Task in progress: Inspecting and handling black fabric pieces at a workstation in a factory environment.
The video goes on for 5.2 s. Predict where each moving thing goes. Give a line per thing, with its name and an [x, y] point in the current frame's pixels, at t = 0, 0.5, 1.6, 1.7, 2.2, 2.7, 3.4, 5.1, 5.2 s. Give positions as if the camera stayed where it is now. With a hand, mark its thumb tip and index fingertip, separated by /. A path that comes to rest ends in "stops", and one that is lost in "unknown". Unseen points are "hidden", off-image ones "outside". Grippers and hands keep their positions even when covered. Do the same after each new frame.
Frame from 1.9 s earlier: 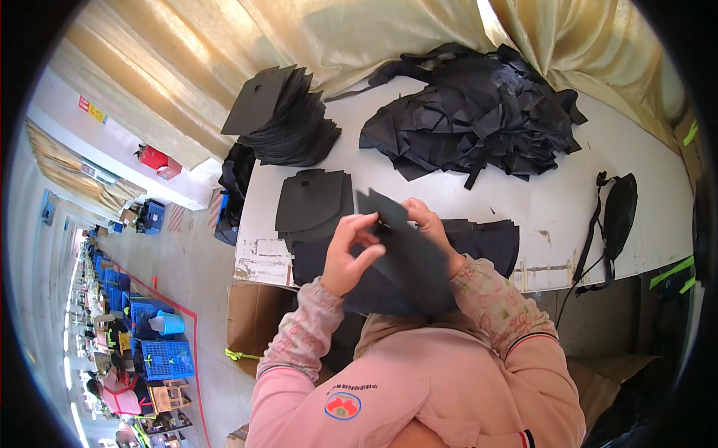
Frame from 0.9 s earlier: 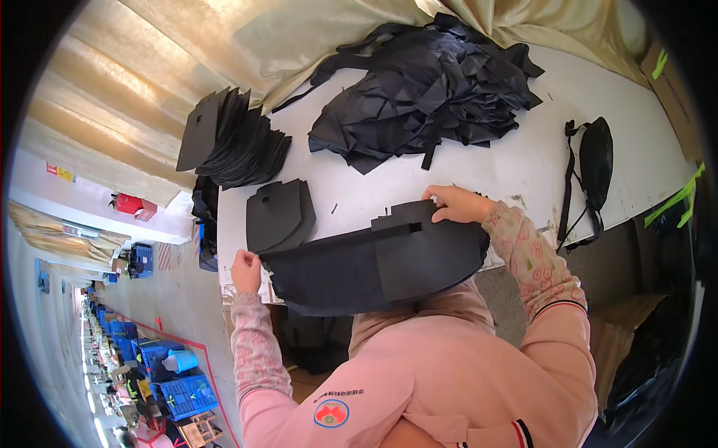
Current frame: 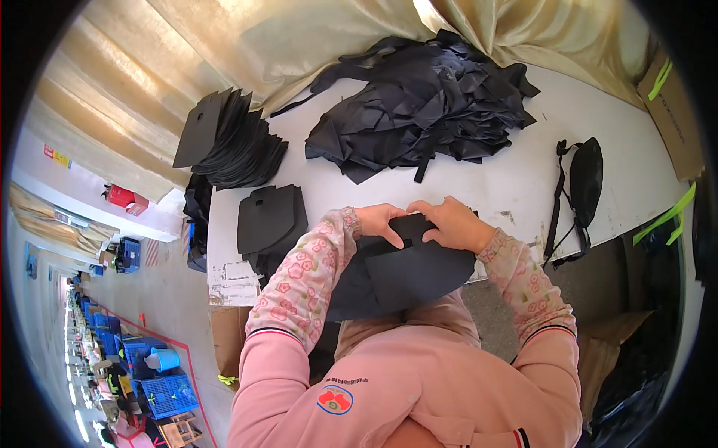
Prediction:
black fabric piece with strap: hidden [334, 136] [334, 136] [344, 133] [333, 158] [320, 193] [362, 193] [366, 268] [367, 268]
left hand: [401, 249]/[415, 232] [401, 248]/[416, 231] [357, 156]/[347, 155] [365, 146]/[355, 147] [341, 193]/[339, 193] [309, 214]/[306, 206] [339, 197]/[329, 169] [294, 281]/[282, 273] [291, 279]/[280, 271]
right hand: [428, 239]/[413, 212] [428, 239]/[414, 218] [418, 275]/[410, 238] [421, 274]/[416, 239] [409, 249]/[403, 225] [362, 237]/[317, 202] [418, 194]/[392, 174] [428, 263]/[413, 236] [427, 275]/[413, 245]

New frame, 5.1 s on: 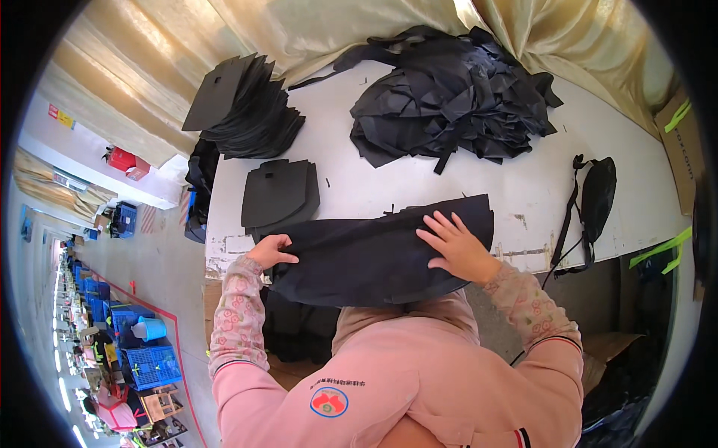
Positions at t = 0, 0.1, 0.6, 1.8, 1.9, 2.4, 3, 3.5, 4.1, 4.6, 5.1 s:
black slotted stiff panel: [276, 194] [276, 194] [276, 194] [276, 194] [276, 194] [280, 189] [275, 174] [351, 244] [357, 255] [435, 256] [428, 264]
black fabric piece with strap: [376, 255] [376, 256] [372, 260] [344, 267] [346, 280] [351, 260] [357, 262] [339, 296] [445, 270] [367, 271] [367, 271]
left hand: [297, 261]/[285, 252] [294, 260]/[283, 250] [291, 249]/[286, 240] [290, 253]/[284, 248] [321, 253]/[316, 244] [289, 219]/[278, 202] [261, 218]/[262, 201] [323, 271]/[313, 223] [288, 225]/[284, 220] [263, 236]/[251, 224] [415, 240]/[428, 227]
right hand: [439, 257]/[429, 229] [436, 269]/[426, 237] [426, 285]/[417, 251] [384, 270]/[371, 222] [336, 268]/[316, 217] [354, 236]/[347, 228] [356, 203]/[361, 203] [344, 221]/[342, 215] [391, 230]/[377, 208] [447, 232]/[444, 208] [438, 240]/[439, 214]

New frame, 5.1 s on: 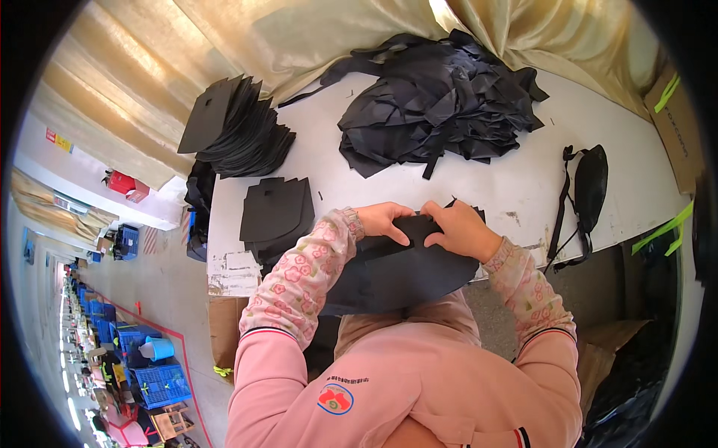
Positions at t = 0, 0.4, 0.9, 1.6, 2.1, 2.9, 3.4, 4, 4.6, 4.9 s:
black fabric piece with strap: hidden hidden hidden [404, 108] [361, 144] [349, 278] [368, 268] [358, 269] [348, 272] [350, 270]
left hand: [407, 245]/[420, 231] [410, 246]/[425, 228] [421, 293]/[432, 250] [382, 193]/[384, 183] [363, 171]/[359, 157] [247, 258]/[252, 250] [283, 268]/[273, 262] [274, 244]/[270, 239] [286, 233]/[272, 215] [290, 234]/[281, 217]
right hand: [430, 244]/[428, 217] [430, 242]/[433, 223] [446, 187]/[448, 172] [401, 172]/[400, 168] [397, 146]/[384, 127] [481, 343]/[477, 324] [459, 237]/[460, 220] [428, 267]/[409, 237] [363, 244]/[362, 246] [362, 248]/[361, 249]

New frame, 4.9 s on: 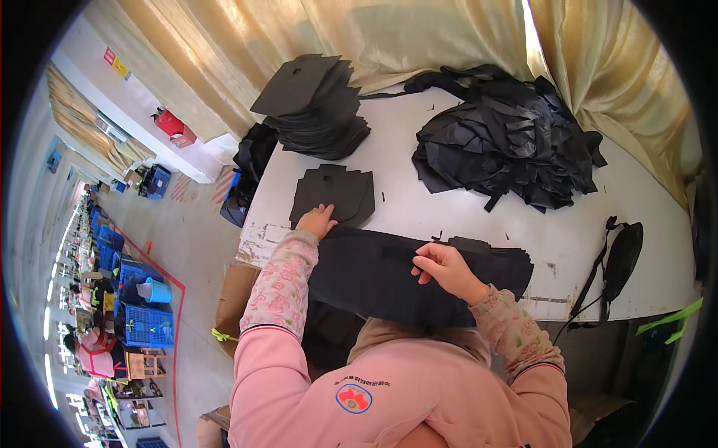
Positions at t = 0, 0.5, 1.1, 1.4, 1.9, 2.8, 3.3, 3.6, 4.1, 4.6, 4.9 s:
black slotted stiff panel: [330, 194] [339, 163] [430, 274] [428, 269] [473, 286] [465, 292] [469, 288] stops
black fabric piece with strap: [402, 278] [427, 282] [420, 315] [510, 310] [395, 278] [444, 280] stops
black fabric piece with strap: hidden hidden hidden hidden hidden hidden hidden hidden [490, 141] [465, 190] [456, 207]
left hand: [336, 225]/[332, 206] [319, 202]/[319, 183] [399, 259]/[402, 234] [405, 250]/[412, 243] [258, 229]/[260, 225] [454, 273]/[474, 257] [466, 254]/[481, 226] [452, 314]/[472, 277] [451, 276]/[458, 243] [458, 207]/[458, 197] [419, 199]/[423, 181]
right hand: [418, 260]/[415, 261] [430, 237]/[430, 236] [419, 243]/[412, 241] [431, 269]/[425, 264] [488, 267]/[485, 246] [479, 276]/[483, 252] [481, 272]/[487, 249] [513, 208]/[519, 191] [491, 183]/[491, 166] [467, 217]/[476, 193] [496, 207]/[496, 199]

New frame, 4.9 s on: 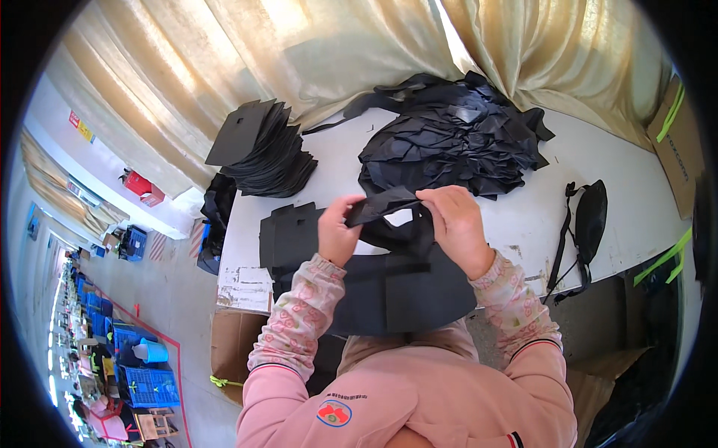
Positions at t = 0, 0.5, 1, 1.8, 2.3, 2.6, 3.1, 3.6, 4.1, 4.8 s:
black slotted stiff panel: [296, 234] [296, 234] [296, 234] [296, 234] [308, 233] [305, 228] [348, 233] [372, 270] [378, 284] [431, 287]
black fabric piece with strap: [393, 215] [368, 271] [375, 297] [367, 294] [371, 295] [370, 294] [375, 297] [416, 313] [442, 299] [355, 280]
left hand: [362, 216]/[360, 199] [271, 255]/[278, 245] [293, 292]/[287, 290] [287, 268]/[286, 253] [349, 251]/[326, 226] [304, 233]/[300, 218] [331, 272]/[341, 241] [356, 315]/[374, 276] [373, 261]/[374, 249] [294, 258]/[287, 246]
right hand: [427, 205]/[424, 198] [463, 314]/[461, 310] [465, 262]/[466, 258] [423, 296]/[409, 262] [380, 261]/[379, 262] [383, 258]/[385, 257] [375, 236]/[376, 233] [376, 247]/[375, 239] [395, 276]/[382, 272] [446, 265]/[437, 244]

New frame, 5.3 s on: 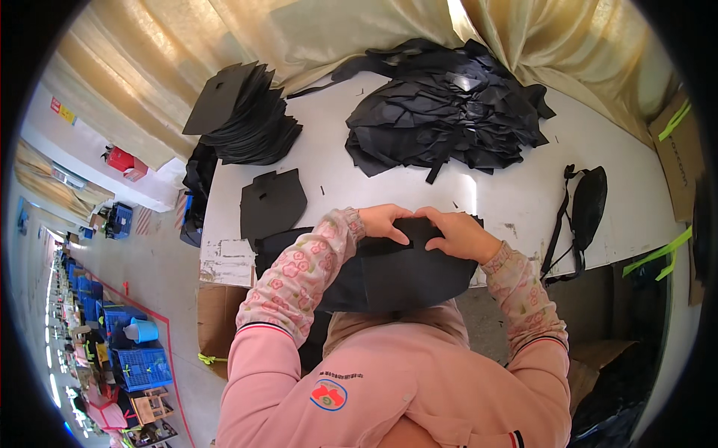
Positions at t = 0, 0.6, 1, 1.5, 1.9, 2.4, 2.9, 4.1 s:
black fabric piece with strap: hidden hidden hidden hidden hidden hidden [434, 128] [375, 148]
left hand: [406, 245]/[420, 230] [402, 250]/[424, 229] [420, 264]/[434, 225] [418, 296]/[425, 255] [420, 299]/[425, 259] [420, 295]/[428, 257] [422, 293]/[430, 254] [357, 150]/[352, 133]
right hand: [431, 248]/[420, 216] [427, 249]/[418, 221] [436, 235]/[434, 209] [458, 122]/[473, 89] [448, 134]/[459, 107] [440, 176]/[438, 151] [443, 170]/[440, 141] [396, 176]/[419, 164]

